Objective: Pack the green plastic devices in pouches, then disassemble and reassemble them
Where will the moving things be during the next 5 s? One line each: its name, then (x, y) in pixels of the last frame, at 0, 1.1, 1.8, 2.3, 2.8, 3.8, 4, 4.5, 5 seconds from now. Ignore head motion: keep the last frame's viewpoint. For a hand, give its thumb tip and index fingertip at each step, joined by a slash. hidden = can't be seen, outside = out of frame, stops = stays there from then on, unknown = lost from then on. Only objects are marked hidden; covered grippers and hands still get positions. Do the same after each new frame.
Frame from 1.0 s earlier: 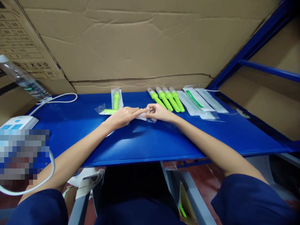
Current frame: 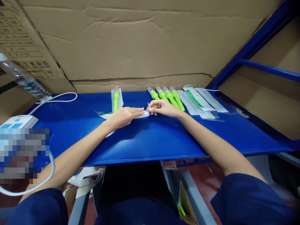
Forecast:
green device in clear pouch: (124, 115) (122, 113) (122, 114) (122, 117) (122, 117) (129, 117) (125, 120) (152, 124) (140, 111)
left hand: (132, 115)/(145, 113) (136, 110)/(140, 112) (139, 112)/(142, 108) (140, 114)/(135, 115) (138, 115)/(135, 114) (142, 121)/(137, 112) (143, 115)/(141, 111) (149, 136)/(155, 122) (145, 125)/(145, 119)
right hand: (147, 111)/(148, 111) (142, 110)/(141, 112) (138, 116)/(137, 113) (138, 119)/(138, 117) (140, 119)/(141, 118) (139, 118)/(137, 115) (143, 114)/(139, 113) (150, 108)/(143, 105) (155, 104)/(149, 99)

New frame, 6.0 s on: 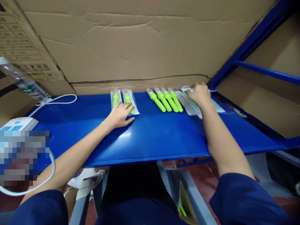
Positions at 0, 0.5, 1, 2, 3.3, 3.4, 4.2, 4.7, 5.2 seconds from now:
clear pouch with green-striped white card: (193, 99) (192, 99) (193, 97) (151, 95) (132, 94) (132, 94) (127, 108) (126, 107) (122, 107)
left hand: (133, 117)/(134, 108) (142, 123)/(142, 116) (140, 121)/(140, 114) (132, 103)/(132, 102) (127, 96)/(126, 103) (129, 97)/(128, 100) (130, 114)/(128, 101) (130, 110)/(128, 102) (126, 107)/(127, 107)
right hand: (187, 91)/(190, 88) (189, 102)/(193, 100) (198, 91)/(196, 88) (157, 92)/(159, 87) (153, 98)/(149, 94) (151, 101)/(145, 94) (148, 108)/(140, 98) (148, 106)/(142, 95) (156, 103)/(153, 101)

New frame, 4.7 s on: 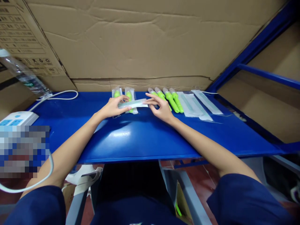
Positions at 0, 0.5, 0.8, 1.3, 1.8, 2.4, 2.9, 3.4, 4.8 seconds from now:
clear pouch with green-striped white card: (128, 105) (124, 105) (124, 104) (124, 103) (121, 102) (123, 102) (121, 103) (120, 101) (121, 105)
green plastic device with clear cap: (156, 98) (156, 99) (148, 109) (147, 112) (148, 111) (152, 97) (143, 104) (141, 104) (135, 108)
left hand: (131, 108)/(130, 100) (127, 105)/(128, 106) (127, 105)/(127, 107) (128, 107)/(126, 108) (125, 105)/(123, 106) (127, 106)/(126, 107) (126, 107)/(127, 101) (125, 105)/(127, 100) (129, 105)/(129, 106)
right hand: (149, 105)/(144, 94) (158, 103)/(155, 101) (155, 101)/(153, 102) (155, 108)/(148, 104) (154, 110)/(149, 105) (161, 99)/(160, 93) (150, 108)/(149, 101) (147, 106)/(147, 103) (147, 115)/(145, 106)

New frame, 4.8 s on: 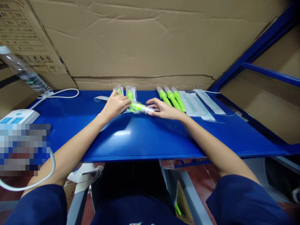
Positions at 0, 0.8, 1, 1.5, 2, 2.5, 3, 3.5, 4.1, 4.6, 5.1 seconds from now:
green plastic device with clear cap: (136, 107) (133, 106) (132, 106) (131, 106) (131, 105) (130, 105) (130, 106) (129, 106) (128, 103) (128, 105) (127, 106)
left hand: (131, 104)/(130, 105) (133, 104)/(132, 106) (133, 104)/(132, 106) (133, 105)/(133, 108) (134, 102)/(133, 104) (136, 108)/(135, 100) (132, 112)/(131, 103) (135, 112)/(135, 100) (131, 107)/(133, 96) (133, 110)/(139, 101) (134, 110)/(146, 107)
right hand: (149, 113)/(146, 105) (147, 109)/(144, 108) (149, 112)/(145, 108) (147, 114)/(142, 107) (148, 109)/(138, 103) (149, 102)/(140, 102) (148, 106)/(142, 101) (150, 99)/(144, 101) (153, 107)/(148, 94) (153, 101)/(150, 103) (152, 102)/(151, 105)

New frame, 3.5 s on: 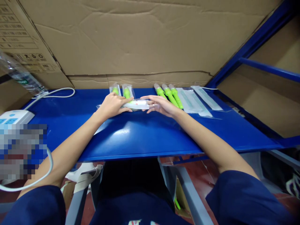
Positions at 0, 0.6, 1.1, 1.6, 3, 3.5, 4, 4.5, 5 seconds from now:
clear pouch with green-striped white card: (123, 105) (122, 102) (123, 105) (124, 105) (121, 105) (123, 103) (125, 103) (125, 103) (125, 99)
green plastic device with clear cap: (126, 104) (124, 101) (124, 103) (124, 104) (121, 105) (124, 103) (126, 103) (126, 102) (125, 98)
left hand: (132, 110)/(132, 98) (128, 105)/(129, 94) (130, 108)/(136, 99) (131, 108)/(142, 104) (129, 105)/(138, 100) (132, 106)/(138, 94) (135, 109)/(142, 96) (134, 107)/(139, 95) (130, 101)/(139, 101)
right hand: (147, 96)/(140, 99) (150, 104)/(144, 92) (150, 98)/(147, 100) (148, 99)/(148, 103) (140, 109)/(136, 100) (137, 115)/(134, 100) (142, 109)/(134, 104) (140, 111)/(137, 94) (148, 104)/(142, 90)

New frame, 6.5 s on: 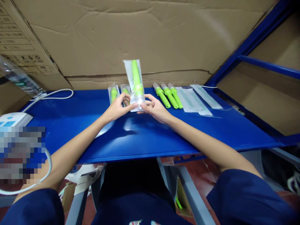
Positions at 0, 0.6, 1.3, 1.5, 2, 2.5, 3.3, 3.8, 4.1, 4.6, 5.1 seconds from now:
clear pouch with green-striped white card: (135, 84) (134, 86) (140, 82) (138, 82) (137, 86) (138, 82) (138, 97) (142, 98) (144, 97) (144, 98) (146, 101)
green plastic device with clear cap: (137, 83) (135, 86) (141, 81) (139, 81) (138, 86) (139, 82) (139, 95) (142, 96) (144, 97) (145, 98) (147, 101)
left hand: (138, 103)/(132, 100) (139, 110)/(136, 102) (141, 108)/(141, 106) (141, 108)/(138, 111) (142, 108)/(131, 115) (141, 109)/(130, 115) (138, 104)/(130, 113) (131, 102)/(129, 108) (128, 103)/(128, 105) (132, 107)/(133, 106) (131, 107)/(131, 109)
right hand: (140, 105)/(140, 98) (138, 108)/(136, 104) (138, 111)/(137, 106) (137, 111)/(136, 106) (140, 110)/(140, 113) (139, 110)/(140, 114) (137, 107)/(142, 112) (141, 106)/(149, 111) (145, 102)/(145, 95) (145, 100)/(145, 96) (152, 107)/(153, 102)

